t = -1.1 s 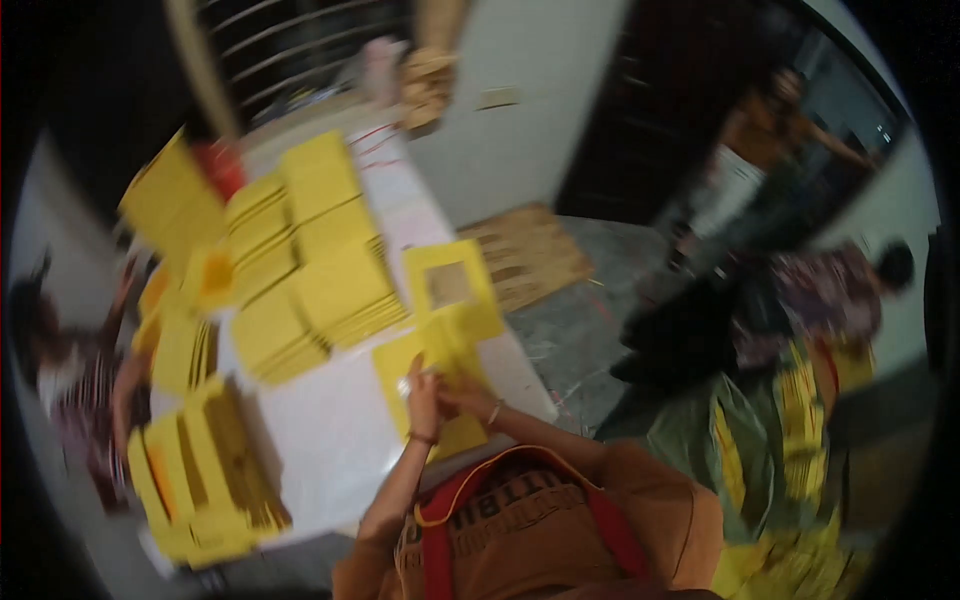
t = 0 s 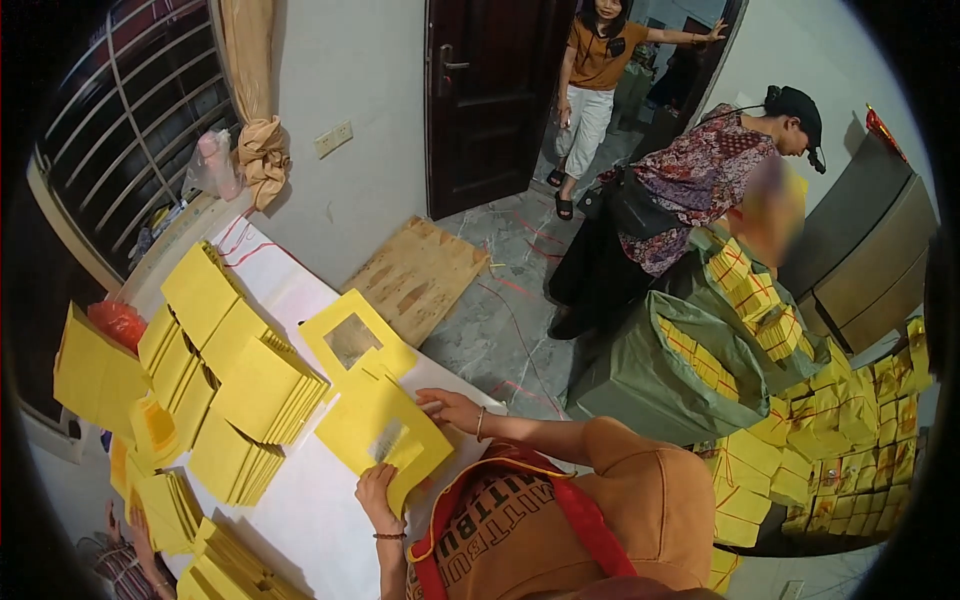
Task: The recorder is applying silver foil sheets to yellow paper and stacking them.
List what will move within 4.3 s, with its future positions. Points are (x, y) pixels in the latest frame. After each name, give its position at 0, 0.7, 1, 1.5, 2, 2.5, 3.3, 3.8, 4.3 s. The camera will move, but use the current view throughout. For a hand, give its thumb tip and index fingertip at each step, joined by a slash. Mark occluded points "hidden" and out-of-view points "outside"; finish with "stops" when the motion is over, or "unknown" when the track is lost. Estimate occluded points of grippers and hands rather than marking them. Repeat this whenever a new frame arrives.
folded yellow paper sheet: (382, 430) (383, 421) (378, 428) (380, 421) (386, 422) (250, 385) (253, 392) stops
stack of yellow foil sheets with orange stripe: (396, 447) (396, 447) (396, 447) (396, 447) (396, 447) (396, 447) (373, 442) (383, 447) (354, 488)
left hand: (398, 482)/(392, 471) (369, 452)/(369, 457) (366, 449)/(348, 443) (406, 446)/(386, 419) (407, 441)/(394, 419) (267, 393)/(258, 372) (346, 441)/(309, 437) (371, 448)/(347, 444) (337, 494)/(316, 493)
right hand: (430, 420)/(409, 401) (413, 412)/(405, 397) (410, 411)/(400, 389) (404, 408)/(393, 386) (419, 380)/(408, 370) (423, 385)/(418, 370) (414, 418)/(416, 379) (406, 435)/(400, 402) (367, 333)/(372, 319)

